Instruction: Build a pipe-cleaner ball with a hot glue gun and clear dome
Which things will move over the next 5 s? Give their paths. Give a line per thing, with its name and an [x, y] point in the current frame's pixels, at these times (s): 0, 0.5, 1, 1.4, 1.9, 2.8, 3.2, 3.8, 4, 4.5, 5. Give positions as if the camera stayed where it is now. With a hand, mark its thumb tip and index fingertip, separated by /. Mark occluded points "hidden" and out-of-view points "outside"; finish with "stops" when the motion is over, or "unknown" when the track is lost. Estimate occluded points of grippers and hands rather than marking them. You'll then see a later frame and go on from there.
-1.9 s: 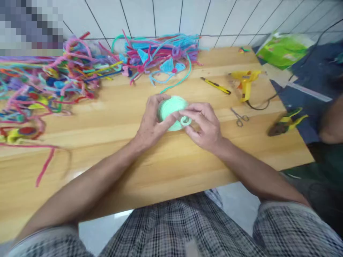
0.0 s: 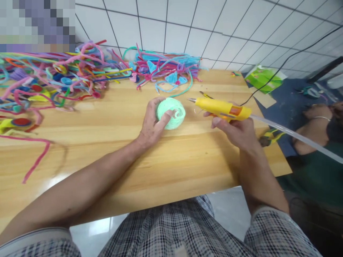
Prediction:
yellow hot glue gun: [226, 111] [212, 114] [209, 116] [207, 118] stops
right hand: [212, 117]/[209, 116] [202, 126]/[201, 124] unknown

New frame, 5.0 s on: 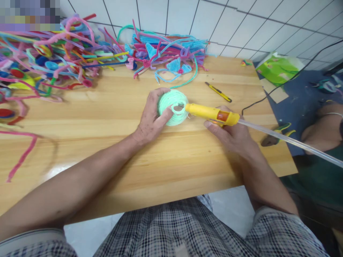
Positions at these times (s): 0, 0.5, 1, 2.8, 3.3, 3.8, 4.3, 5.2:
yellow hot glue gun: [216, 115] [216, 114] [216, 114] hidden [250, 93] stops

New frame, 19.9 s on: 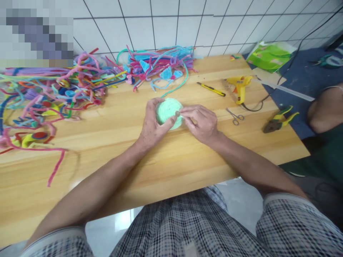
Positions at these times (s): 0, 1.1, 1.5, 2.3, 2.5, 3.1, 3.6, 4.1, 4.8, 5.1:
yellow hot glue gun: [241, 84] [241, 84] [241, 84] [241, 84] [236, 87] [204, 110] [192, 108] stops
left hand: [176, 118]/[164, 100] [176, 120]/[174, 106] [176, 121]/[177, 110] [169, 114]/[167, 105] [169, 114]/[167, 105] [167, 111]/[167, 103] [170, 112]/[169, 103] stops
right hand: [184, 115]/[178, 117] [183, 116]/[178, 117] [183, 115]/[178, 115] [234, 96]/[245, 89] unknown

